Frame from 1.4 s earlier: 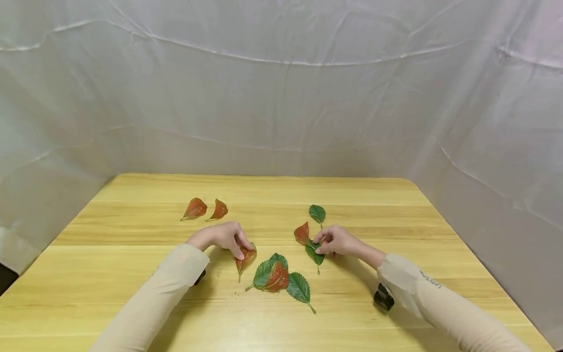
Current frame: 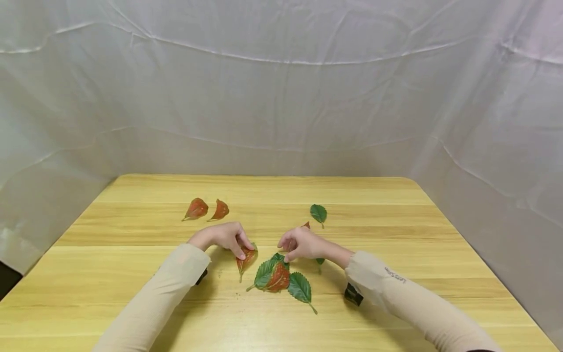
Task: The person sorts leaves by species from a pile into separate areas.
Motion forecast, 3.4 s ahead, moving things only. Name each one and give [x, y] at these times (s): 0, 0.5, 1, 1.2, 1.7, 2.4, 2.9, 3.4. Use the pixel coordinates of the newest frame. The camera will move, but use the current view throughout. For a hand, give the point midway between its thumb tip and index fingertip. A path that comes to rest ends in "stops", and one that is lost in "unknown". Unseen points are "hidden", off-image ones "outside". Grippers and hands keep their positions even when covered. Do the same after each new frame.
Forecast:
green leaf: [280, 258] [280, 258] [281, 261] [279, 263] [283, 261] [291, 251] [300, 246] [313, 239]
right hand: [283, 255] [280, 260] [286, 261] [288, 261] [291, 257] [298, 240] [306, 235] [318, 229]

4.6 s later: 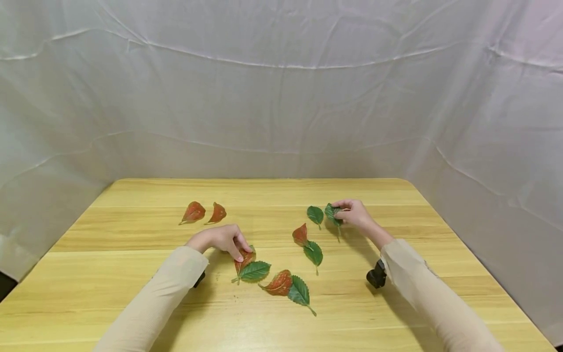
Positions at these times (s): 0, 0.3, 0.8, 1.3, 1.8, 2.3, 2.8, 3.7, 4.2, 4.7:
right hand: [336, 211] [337, 209] [335, 210] [333, 210] [334, 209] [336, 211] [336, 217] [326, 233] [317, 248] [315, 253]

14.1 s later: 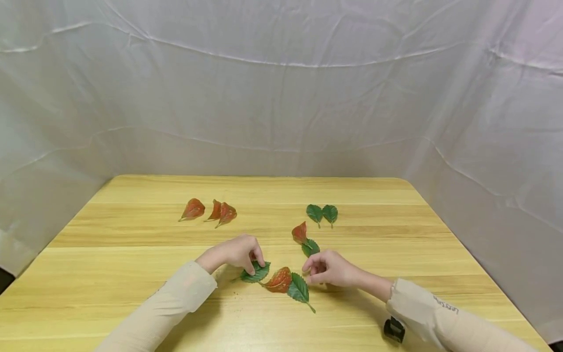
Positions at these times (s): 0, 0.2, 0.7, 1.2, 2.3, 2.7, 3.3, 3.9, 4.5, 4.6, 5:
green leaf: [298, 287] [298, 287] [297, 288] [303, 289] [333, 250] [342, 234] [348, 217] stops
right hand: [307, 278] [305, 283] [304, 282] [308, 283] [340, 245] [351, 230] [357, 214] [355, 213] [354, 215] stops

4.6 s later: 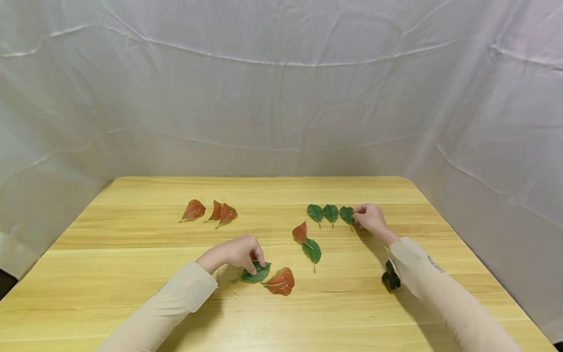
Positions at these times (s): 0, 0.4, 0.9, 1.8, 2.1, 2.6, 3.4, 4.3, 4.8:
left hand: [261, 271] [261, 270] [262, 270] [261, 270] [262, 270] [262, 270] [266, 261] [283, 270] [285, 277]
right hand: [355, 215] [353, 217] [344, 226] [323, 243] [318, 248] [316, 252] stops

